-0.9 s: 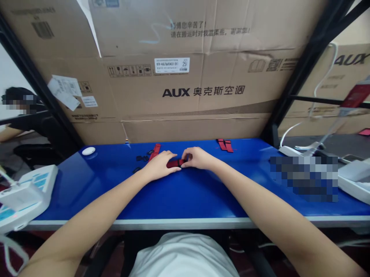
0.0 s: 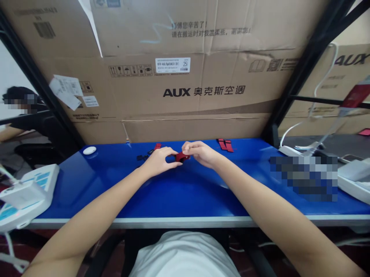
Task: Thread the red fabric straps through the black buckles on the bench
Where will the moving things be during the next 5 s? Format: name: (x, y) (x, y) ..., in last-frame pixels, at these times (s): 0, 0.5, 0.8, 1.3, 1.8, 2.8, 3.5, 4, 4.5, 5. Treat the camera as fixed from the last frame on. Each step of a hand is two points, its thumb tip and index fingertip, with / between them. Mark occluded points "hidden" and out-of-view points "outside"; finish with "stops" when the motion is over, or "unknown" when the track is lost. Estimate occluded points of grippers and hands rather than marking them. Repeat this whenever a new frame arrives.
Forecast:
red fabric strap: (181, 157) (179, 146) (195, 142) (172, 161) (161, 151) stops
red fabric strap: (222, 145) (222, 145) (222, 145) (222, 145) (220, 142) (178, 162) (182, 163) (183, 163) (182, 148) (191, 159)
left hand: (181, 165)/(179, 156) (184, 162)/(184, 156) (183, 168)/(181, 173) (174, 153)/(170, 160) (146, 148)/(146, 148) (183, 168)/(177, 158) (186, 169)/(182, 164) (184, 169)/(182, 163) (187, 166)/(185, 157) (182, 157)/(182, 166)
right hand: (184, 153)/(187, 155) (181, 153)/(181, 153) (199, 129)/(201, 132) (180, 149)/(181, 149) (210, 151)/(214, 148) (184, 164)/(185, 160) (183, 161)/(188, 161) (185, 161)/(188, 161) (185, 153)/(186, 153) (189, 141)/(195, 142)

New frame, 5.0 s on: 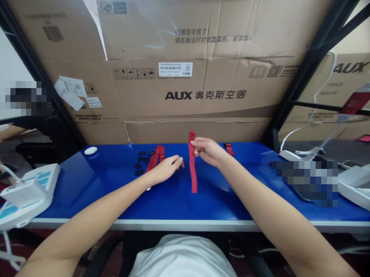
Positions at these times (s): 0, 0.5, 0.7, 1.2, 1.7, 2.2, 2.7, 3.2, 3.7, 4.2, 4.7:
red fabric strap: (193, 162) (162, 151) stops
red fabric strap: (230, 149) (230, 149) (228, 146) (205, 157) (183, 164) (185, 161) (178, 159) (178, 159) (183, 158) (191, 159) (199, 152)
left hand: (183, 159)/(183, 168) (158, 151)/(153, 154) (153, 153)/(147, 151) (147, 159)/(142, 155) (185, 171)/(183, 160) (185, 167)/(184, 159) (184, 166)/(182, 156) (185, 165)/(184, 156) stops
right hand: (191, 143)/(196, 144) (206, 151)/(209, 147) (213, 154)/(219, 152) (214, 157)/(209, 150) (188, 169)/(187, 163) (186, 164)/(186, 159) (183, 158)/(187, 159) (184, 157)/(188, 159) (184, 154)/(188, 157) (188, 156)/(191, 158) (194, 150)/(196, 152)

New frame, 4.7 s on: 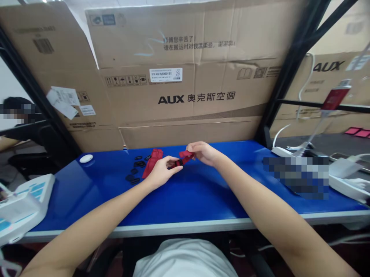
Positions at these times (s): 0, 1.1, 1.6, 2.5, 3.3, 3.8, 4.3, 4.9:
red fabric strap: (186, 155) (202, 160) (197, 163) (186, 162) (199, 158) (185, 163) (182, 160) (183, 163)
black plastic buckle: hidden hidden (172, 165) (181, 160) hidden hidden hidden hidden
black plastic buckle: hidden hidden hidden hidden (167, 171) (178, 162) (181, 160) (180, 163)
left hand: (183, 167)/(180, 161) (174, 163)/(176, 162) (176, 168)/(175, 163) (182, 161)/(180, 156) (170, 178)/(167, 171) (181, 161)/(178, 158) (182, 161)/(180, 156) (183, 164)/(182, 159)
right hand: (188, 152)/(191, 154) (206, 148)/(211, 151) (195, 169)/(191, 164) (184, 162)/(185, 164) (190, 147)/(192, 149) (185, 162)/(186, 164) (183, 157)/(181, 154) (185, 161)/(189, 162)

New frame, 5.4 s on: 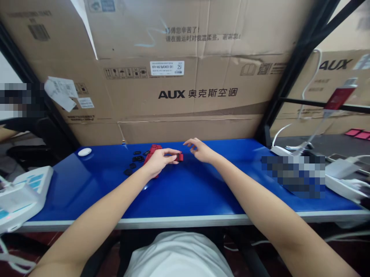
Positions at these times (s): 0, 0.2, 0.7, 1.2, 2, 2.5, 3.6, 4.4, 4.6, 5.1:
red fabric strap: (155, 150) (155, 150) (155, 150) (155, 150) (155, 150) (155, 150) (155, 150) (155, 150) (150, 153) (144, 160)
red fabric strap: (180, 157) (183, 165) (179, 154) (173, 152) (169, 149) (168, 148) (170, 150) (180, 160) stops
black plastic buckle: hidden (182, 154) (191, 152) hidden hidden hidden hidden (178, 152) stops
black plastic buckle: (177, 157) (180, 166) (168, 155) (173, 149) hidden hidden hidden hidden hidden hidden
left hand: (180, 157)/(181, 153) (182, 165)/(184, 161) (168, 153)/(166, 152) (173, 146)/(170, 146) (173, 146)/(173, 145) (173, 146)/(174, 145) (174, 149)/(171, 143) (171, 164)/(170, 159) (163, 162)/(158, 158) (169, 163)/(164, 155)
right hand: (190, 152)/(183, 146) (191, 158)/(183, 148) (192, 151)/(195, 149) (178, 155)/(178, 156) (174, 153)/(175, 156) (174, 152)/(175, 154) (175, 154)/(177, 153) (192, 156)/(189, 148) (192, 161)/(188, 153) (181, 164)/(181, 153)

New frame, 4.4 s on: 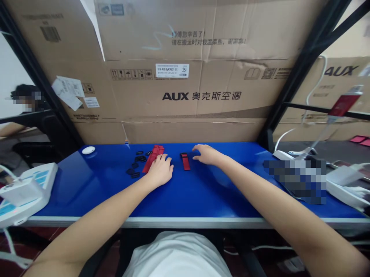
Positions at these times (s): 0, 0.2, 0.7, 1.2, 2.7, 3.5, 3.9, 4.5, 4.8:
red fabric strap: (156, 153) (153, 153) (146, 159) (146, 159) (146, 159) (146, 159) (150, 150) (163, 156) (180, 164)
red fabric strap: (186, 162) (186, 162) (186, 162) (186, 162) (186, 162) (186, 162) (184, 156) (213, 148) (213, 148)
black plastic buckle: (184, 155) (184, 155) (184, 155) (184, 155) (184, 155) (184, 155) (183, 150) (203, 145) (212, 143)
left hand: (173, 164)/(171, 159) (165, 162)/(160, 158) (171, 164)/(166, 155) (179, 169)/(172, 158) (178, 169)/(171, 157) unknown
right hand: (194, 158)/(191, 150) (194, 163)/(190, 154) (183, 165)/(183, 154) (181, 170)/(185, 157) (181, 169)/(185, 156) (181, 170)/(184, 157) (185, 168)/(180, 160) (199, 158)/(195, 146) (189, 164)/(185, 165)

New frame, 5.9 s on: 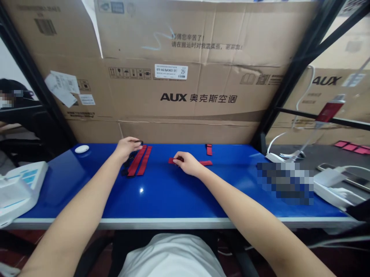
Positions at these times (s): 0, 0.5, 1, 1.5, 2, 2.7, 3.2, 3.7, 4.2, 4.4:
red fabric strap: (190, 162) (175, 155) (173, 157) (184, 154) (181, 154) (177, 156) (177, 154) (178, 161) (177, 160) (180, 159)
black plastic buckle: (140, 143) (171, 151) (174, 156) hidden hidden hidden hidden hidden hidden hidden
black plastic buckle: hidden hidden hidden hidden (125, 158) (170, 153) (176, 154) (174, 158) stops
left hand: (140, 144)/(139, 141) (169, 153)/(170, 148) (172, 159)/(173, 155) (127, 153)/(129, 151) (126, 162)/(124, 159) (173, 152)/(171, 149) (175, 155)/(175, 151) (176, 159)/(176, 156) (177, 158)/(177, 156) (178, 156)/(176, 154)
right hand: (173, 160)/(174, 163) (174, 154)/(176, 156) (175, 155)/(174, 151) (182, 148)/(182, 150) (179, 151)/(181, 152) (177, 155)/(177, 156) (178, 151)/(177, 149) (179, 157)/(180, 158) (178, 159)/(181, 159) (180, 151)/(180, 152)

